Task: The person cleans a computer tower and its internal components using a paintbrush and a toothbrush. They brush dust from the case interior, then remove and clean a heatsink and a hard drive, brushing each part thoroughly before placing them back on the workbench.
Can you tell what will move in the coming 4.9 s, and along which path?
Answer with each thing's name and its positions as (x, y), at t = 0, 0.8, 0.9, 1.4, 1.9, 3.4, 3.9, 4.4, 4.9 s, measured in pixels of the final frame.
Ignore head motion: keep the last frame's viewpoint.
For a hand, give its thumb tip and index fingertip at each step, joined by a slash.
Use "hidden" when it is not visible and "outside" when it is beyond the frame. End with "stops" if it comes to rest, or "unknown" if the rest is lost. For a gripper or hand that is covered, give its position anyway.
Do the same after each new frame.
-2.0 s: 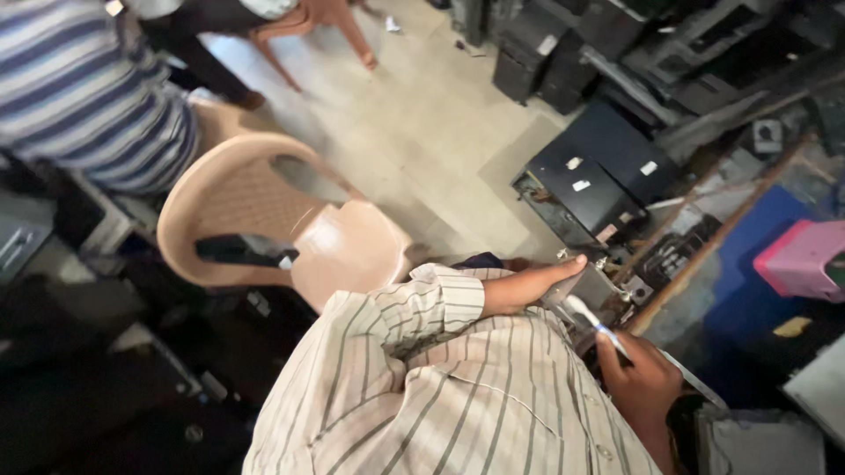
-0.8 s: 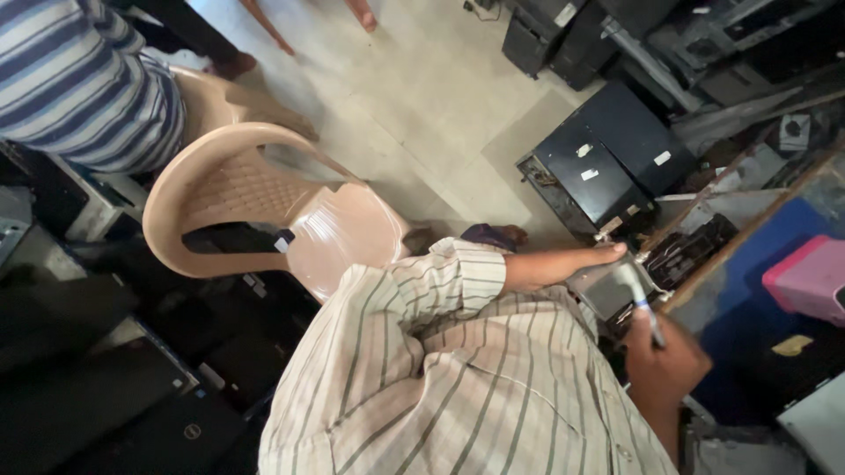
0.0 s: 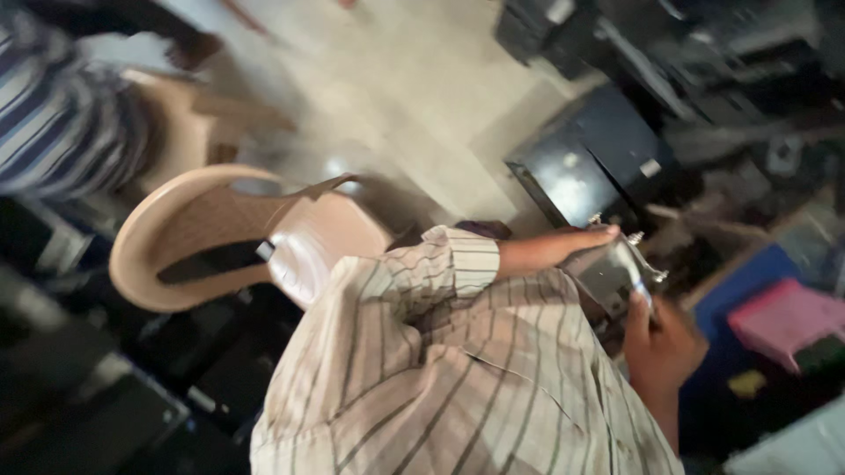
metal heatsink: (607, 274) outside outside outside outside outside stops
white and blue toothbrush: (639, 284) (475, 25) outside outside (511, 39) (553, 126) (558, 104) (539, 131) (530, 154)
left hand: (610, 231)/(622, 256) outside outside outside outside outside outside outside outside
right hand: (633, 293)/(637, 299) (469, 27)/(477, 32) (466, 3)/(475, 12) outside (491, 55)/(486, 71) (526, 146)/(545, 142) (540, 133)/(540, 128) (523, 151)/(536, 144) (511, 173)/(521, 169)

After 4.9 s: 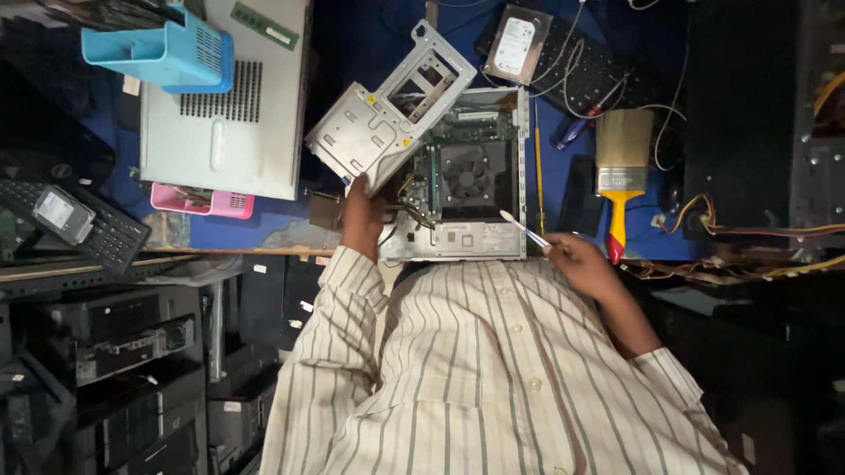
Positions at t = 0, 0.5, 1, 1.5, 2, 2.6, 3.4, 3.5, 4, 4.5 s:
white and blue toothbrush: (531, 235) (521, 237) (505, 248) (500, 230) (501, 229) (509, 224) (547, 178) (557, 158) (570, 32) outside
metal drive cage with optical drive: (388, 110) (397, 96) (425, 78) (416, 68) (422, 74) (417, 22) (424, 7) stops
hard drive with green circuit board: (516, 45) (516, 45) (516, 45) (516, 45) (516, 45) (516, 45) (516, 45) (516, 45) (516, 45) outside
left hand: (361, 172)/(370, 171) (365, 143)/(373, 162) (360, 92)/(366, 110) (348, 81)/(355, 85) (357, 89)/(362, 93) (355, 59)/(363, 62) (396, 116)/(399, 115) (411, 153)/(412, 150) (358, 242)/(359, 239) (376, 352)/(376, 351)
right hand: (545, 252)/(541, 244) (536, 255)/(529, 247) (522, 267)/(517, 259) (512, 252)/(506, 247) (511, 253)/(506, 245) (519, 249)/(514, 241) (544, 212)/(547, 201) (547, 193)/(554, 183) (553, 59)/(568, 66) (518, 5)/outside

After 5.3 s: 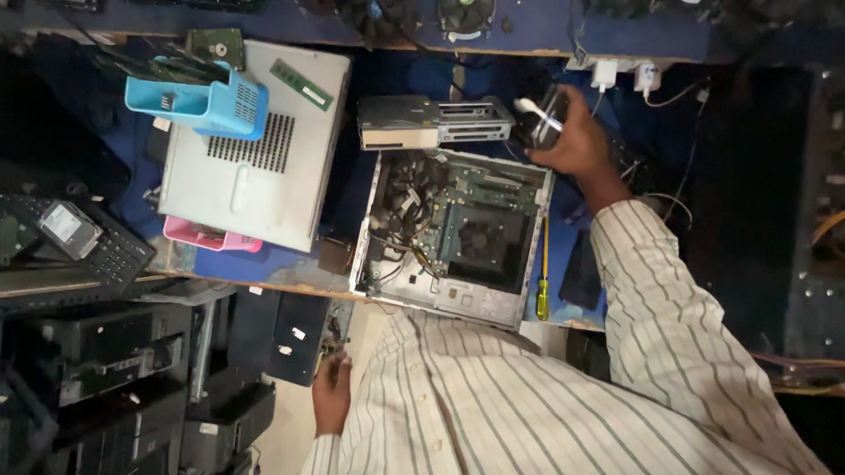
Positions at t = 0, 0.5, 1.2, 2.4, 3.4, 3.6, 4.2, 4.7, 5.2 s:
white and blue toothbrush: (544, 116) (569, 293) (573, 330) (364, 330) (399, 311) (394, 314) (396, 308) (453, 307) (434, 331)
hard drive with green circuit board: (544, 121) (494, 315) (456, 379) (311, 291) (304, 280) (308, 285) (347, 290) (253, 349) (288, 342)
left hand: (347, 361)/(345, 354) (420, 320)/(412, 285) (427, 358)/(477, 333) (282, 249)/(343, 226) (262, 239)/(342, 223) (270, 243)/(346, 229) (317, 251)/(370, 243) (240, 328)/(338, 278) (231, 292)/(336, 274)
right hand: (529, 153)/(563, 84) (496, 341)/(525, 234) (528, 349)/(530, 318) (369, 349)/(383, 357) (399, 328)/(414, 340) (401, 325)/(413, 333) (400, 324)/(419, 338) (440, 323)/(439, 327) (413, 353)/(410, 358)

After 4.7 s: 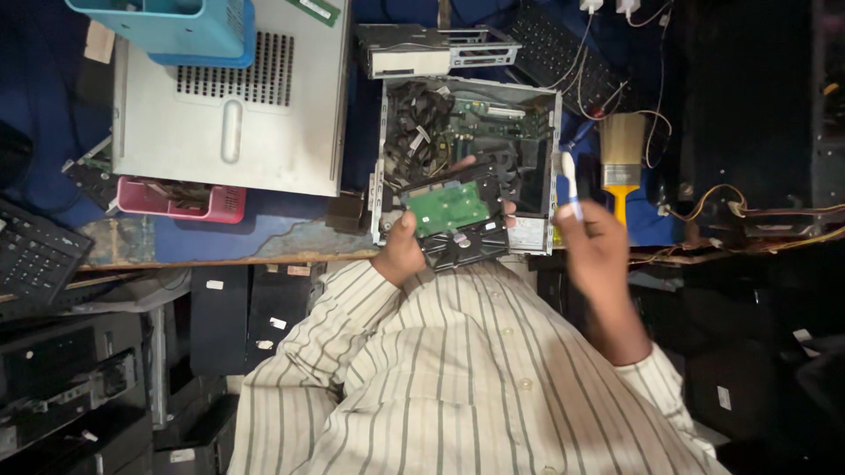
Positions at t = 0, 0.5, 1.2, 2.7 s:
white and blue toothbrush: (573, 193) (553, 223) (550, 214) (516, 231)
hard drive with green circuit board: (456, 219) (471, 221) (470, 217) (483, 214)
left hand: (403, 219)/(473, 168) (387, 183)/(487, 155) (402, 185)/(464, 173) (489, 275)/(468, 172)
right hand: (562, 211)/(555, 218) (535, 247)/(526, 257) (530, 237)/(523, 261) (468, 285)/(500, 207)

